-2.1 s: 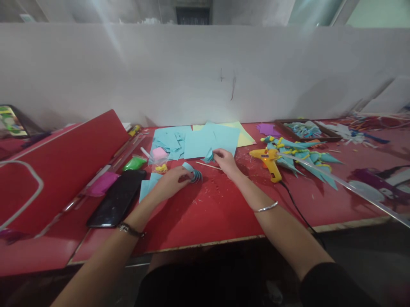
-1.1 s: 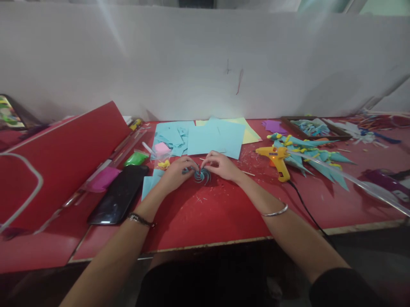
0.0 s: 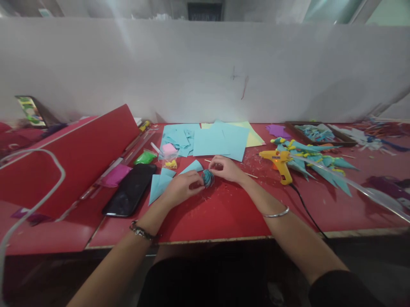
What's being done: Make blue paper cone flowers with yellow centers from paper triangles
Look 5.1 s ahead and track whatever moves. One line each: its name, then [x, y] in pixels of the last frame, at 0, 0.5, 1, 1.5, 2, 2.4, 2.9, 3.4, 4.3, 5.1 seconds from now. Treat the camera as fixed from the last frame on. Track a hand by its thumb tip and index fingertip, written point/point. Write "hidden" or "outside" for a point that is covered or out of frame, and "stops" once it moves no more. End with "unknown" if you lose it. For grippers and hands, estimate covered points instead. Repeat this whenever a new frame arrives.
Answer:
curled blue paper fringe: [206, 178] [208, 176] [196, 165] [204, 167] [200, 149] [198, 155] [208, 162] [206, 163] [209, 164] [210, 164]
yellow hot glue gun: [279, 162] [279, 162] [279, 162] [279, 162] [269, 145] [261, 129] [250, 144] [239, 151] stops
left hand: [203, 186]/[203, 187] [206, 185]/[205, 186] [194, 174]/[195, 176] [198, 175]/[197, 179] [193, 154]/[193, 159] [192, 158]/[191, 163] [199, 165]/[199, 168] [198, 163]/[198, 167] [200, 165]/[200, 168] [202, 166]/[201, 169]
right hand: [210, 170]/[210, 171] [212, 169]/[211, 170] [224, 161]/[220, 159] [284, 178]/[293, 174] unknown

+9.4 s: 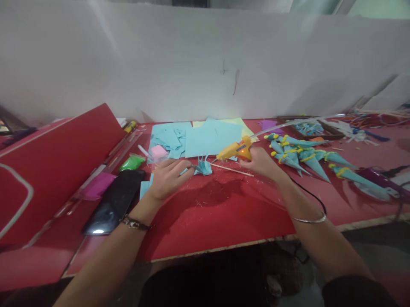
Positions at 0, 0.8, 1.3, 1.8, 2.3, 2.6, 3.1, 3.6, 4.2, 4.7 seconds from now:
curled blue paper fringe: [204, 167] [192, 196] [188, 200] [184, 196] [185, 196] [185, 197] [186, 197] [188, 198] [188, 201] [189, 198]
curled blue paper fringe: hidden [201, 170] [201, 170] [201, 170] [201, 170] [201, 170] [197, 170] [206, 178] [211, 188] [208, 193]
yellow hot glue gun: [236, 150] [274, 156] stops
left hand: [190, 167]/[191, 171] [180, 205]/[178, 212] [178, 211]/[179, 216] [177, 208]/[180, 211] [178, 209]/[179, 213] [178, 208]/[179, 212] [178, 209]/[180, 212] [179, 211]/[182, 214] [182, 213]/[180, 218] [191, 213]/[182, 215]
right hand: [240, 160]/[244, 159] [272, 163]/[271, 158] [277, 172]/[287, 170] [207, 160]/[216, 174] [198, 165]/[209, 178] [202, 172]/[208, 177] [195, 171]/[197, 165] [212, 187]/[206, 192] [223, 181]/[215, 173] [211, 189]/[204, 187]

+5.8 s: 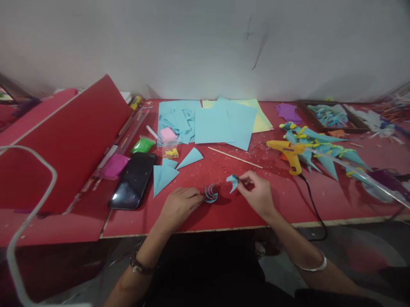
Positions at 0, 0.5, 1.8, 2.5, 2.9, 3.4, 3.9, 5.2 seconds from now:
curled blue paper fringe: [233, 182] [219, 190] [218, 192] [220, 195] [219, 194] [220, 190] [220, 194] [220, 194]
left hand: [202, 199]/[203, 202] [204, 200]/[203, 197] [211, 196]/[206, 196] [210, 198]/[207, 194] [210, 197]/[213, 195] [211, 199]/[214, 200] [212, 199]/[216, 199] [214, 200]/[214, 193]
right hand: [236, 183]/[238, 186] [226, 192]/[229, 195] [226, 198]/[227, 202] [229, 196]/[225, 186] [225, 199]/[220, 195] [225, 201]/[223, 200] [226, 201]/[222, 201] [226, 198]/[223, 197]

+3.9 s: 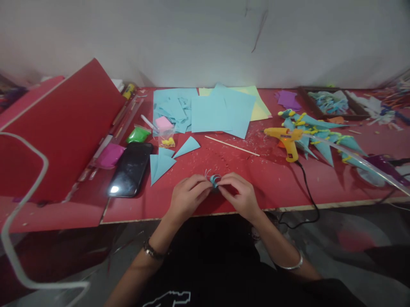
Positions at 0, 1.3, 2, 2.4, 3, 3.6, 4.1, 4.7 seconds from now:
curled blue paper fringe: [215, 181] [215, 181] [214, 184] [211, 183] [211, 180] [209, 180] [209, 175] [213, 177]
left hand: [208, 186]/[211, 186] [209, 186]/[209, 180] [208, 192]/[209, 169] [205, 189]/[210, 173] [162, 174]/[158, 161] [164, 168]/[155, 162] [160, 166]/[156, 158] [172, 166]/[169, 169]
right hand: [221, 187]/[217, 187] [221, 185]/[218, 184] [213, 193]/[210, 170] [213, 191]/[209, 174] [208, 191]/[209, 170] [209, 187]/[209, 172] [209, 182]/[208, 167] [212, 181]/[220, 157]

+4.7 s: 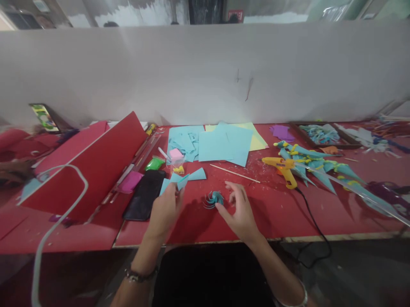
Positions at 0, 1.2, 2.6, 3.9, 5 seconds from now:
yellow hot glue gun: [282, 167] [282, 167] [282, 167] [282, 167] [272, 160]
blue paper cone: [181, 183] [205, 199] [217, 205] [214, 217] [199, 185]
left hand: [183, 190]/[181, 193] [205, 205]/[205, 205] [203, 209]/[209, 201] [211, 223]/[213, 215] [194, 185]/[200, 176]
right hand: [218, 205]/[224, 183] [209, 218]/[209, 195] [213, 225]/[204, 200] [220, 214]/[215, 221] [275, 175]/[273, 171]

